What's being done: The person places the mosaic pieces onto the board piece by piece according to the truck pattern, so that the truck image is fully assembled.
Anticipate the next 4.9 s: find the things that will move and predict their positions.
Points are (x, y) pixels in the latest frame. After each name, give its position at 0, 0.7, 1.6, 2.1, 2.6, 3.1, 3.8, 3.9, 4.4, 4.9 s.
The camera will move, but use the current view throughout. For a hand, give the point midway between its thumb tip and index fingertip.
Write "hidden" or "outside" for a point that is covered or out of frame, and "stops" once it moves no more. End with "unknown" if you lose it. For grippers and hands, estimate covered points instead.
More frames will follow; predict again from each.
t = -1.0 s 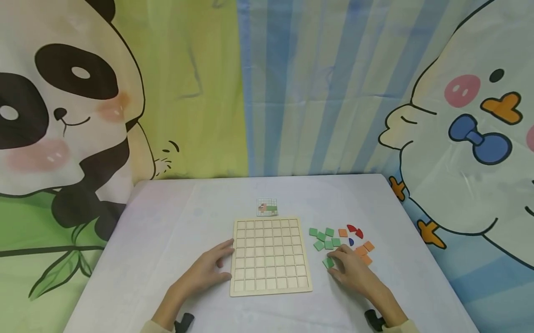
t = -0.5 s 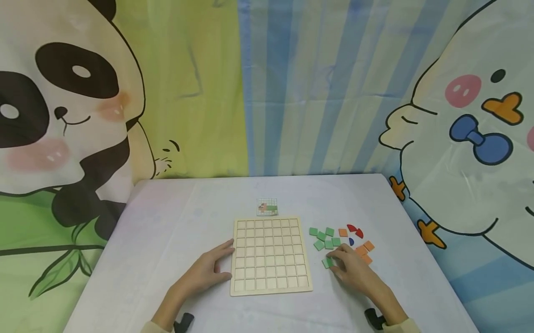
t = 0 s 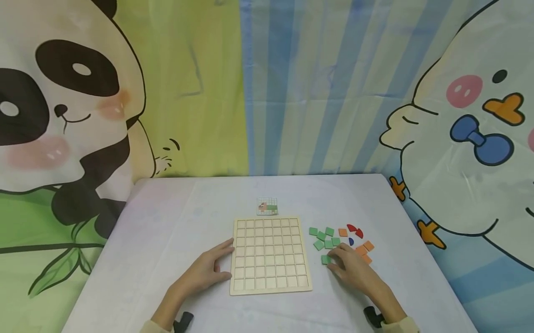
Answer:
green square tile: (325, 260) (307, 250) (298, 247) stops
green square tile: hidden hidden (340, 253) (340, 253) (340, 253) (339, 253) (338, 251) (337, 251) (318, 252) (300, 258)
right hand: (326, 264) (306, 254) (298, 251) (320, 246) (339, 248) (340, 257) (339, 257) (339, 257) (320, 256) (301, 261)

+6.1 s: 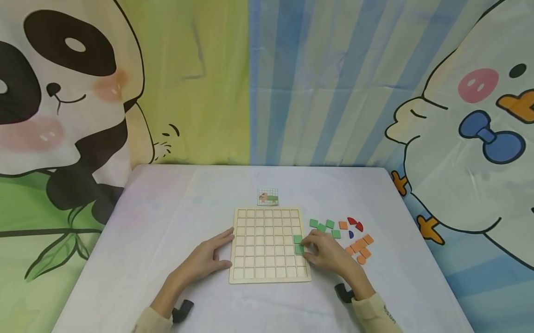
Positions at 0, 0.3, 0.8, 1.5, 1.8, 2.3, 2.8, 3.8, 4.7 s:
green square tile: (336, 234) (336, 234) (336, 234) (336, 234) (335, 233) (315, 234) (288, 240) stops
right hand: (301, 253) (309, 250) (336, 238) (338, 237) (339, 237) (317, 239) (289, 243) (302, 235) (331, 228)

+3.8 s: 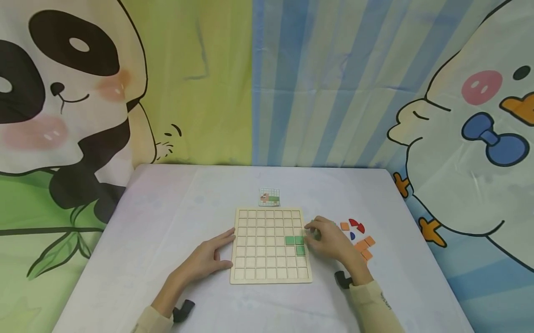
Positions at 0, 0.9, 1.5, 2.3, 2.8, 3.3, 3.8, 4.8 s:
green square tile: hidden (331, 225) (324, 225) (290, 249) stops
right hand: (303, 236) (332, 229) (326, 229) (290, 253) (291, 255) (316, 242) (332, 242) (329, 241)

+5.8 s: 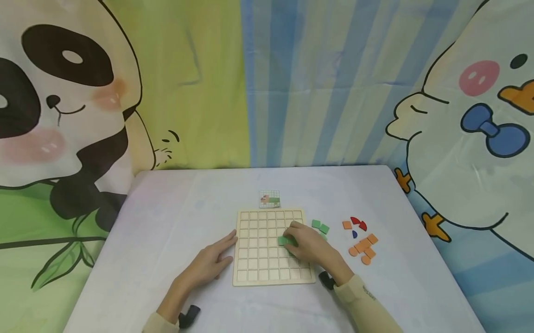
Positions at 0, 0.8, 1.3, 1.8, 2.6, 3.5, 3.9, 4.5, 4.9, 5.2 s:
green square tile: (324, 228) (324, 228) (323, 228) (323, 227) (290, 247) (283, 250) stops
right hand: (281, 245) (317, 229) (325, 232) (326, 231) (291, 251) (283, 255) (283, 255) (293, 248) (323, 242) (321, 243)

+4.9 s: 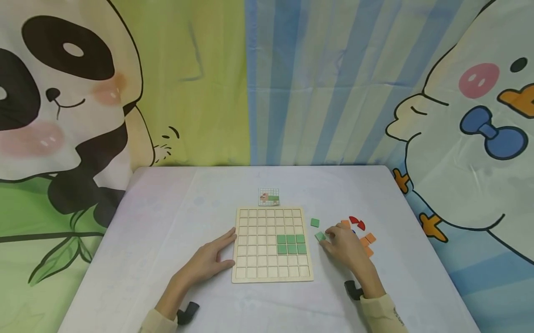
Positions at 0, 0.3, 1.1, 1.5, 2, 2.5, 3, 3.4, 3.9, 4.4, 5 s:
green square tile: (320, 237) (320, 236) (311, 233) (286, 237) (276, 239) (271, 239) stops
green square tile: (315, 222) (315, 222) (315, 222) (315, 222) (315, 222) (315, 222) (315, 222) (315, 222) (315, 222) (315, 222) (289, 234)
right hand: (321, 241) (320, 242) (310, 237) (285, 240) (274, 242) (269, 242) (271, 242) (282, 232) (312, 223) (314, 226) (287, 238)

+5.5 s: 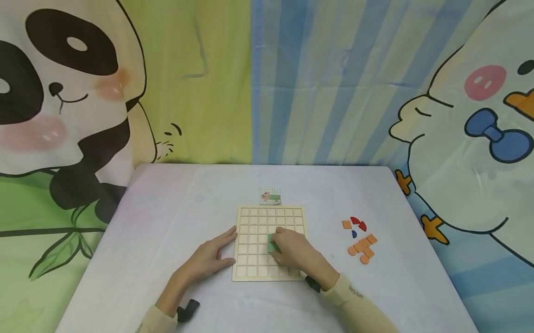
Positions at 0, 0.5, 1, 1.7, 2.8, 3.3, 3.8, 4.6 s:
orange square tile: (346, 224) (346, 224) (346, 224) (346, 224) (342, 221) (303, 227) (272, 230) (263, 229)
right hand: (271, 252) (272, 252) (274, 249) (336, 227) (342, 225) (303, 230) (271, 232) (261, 230)

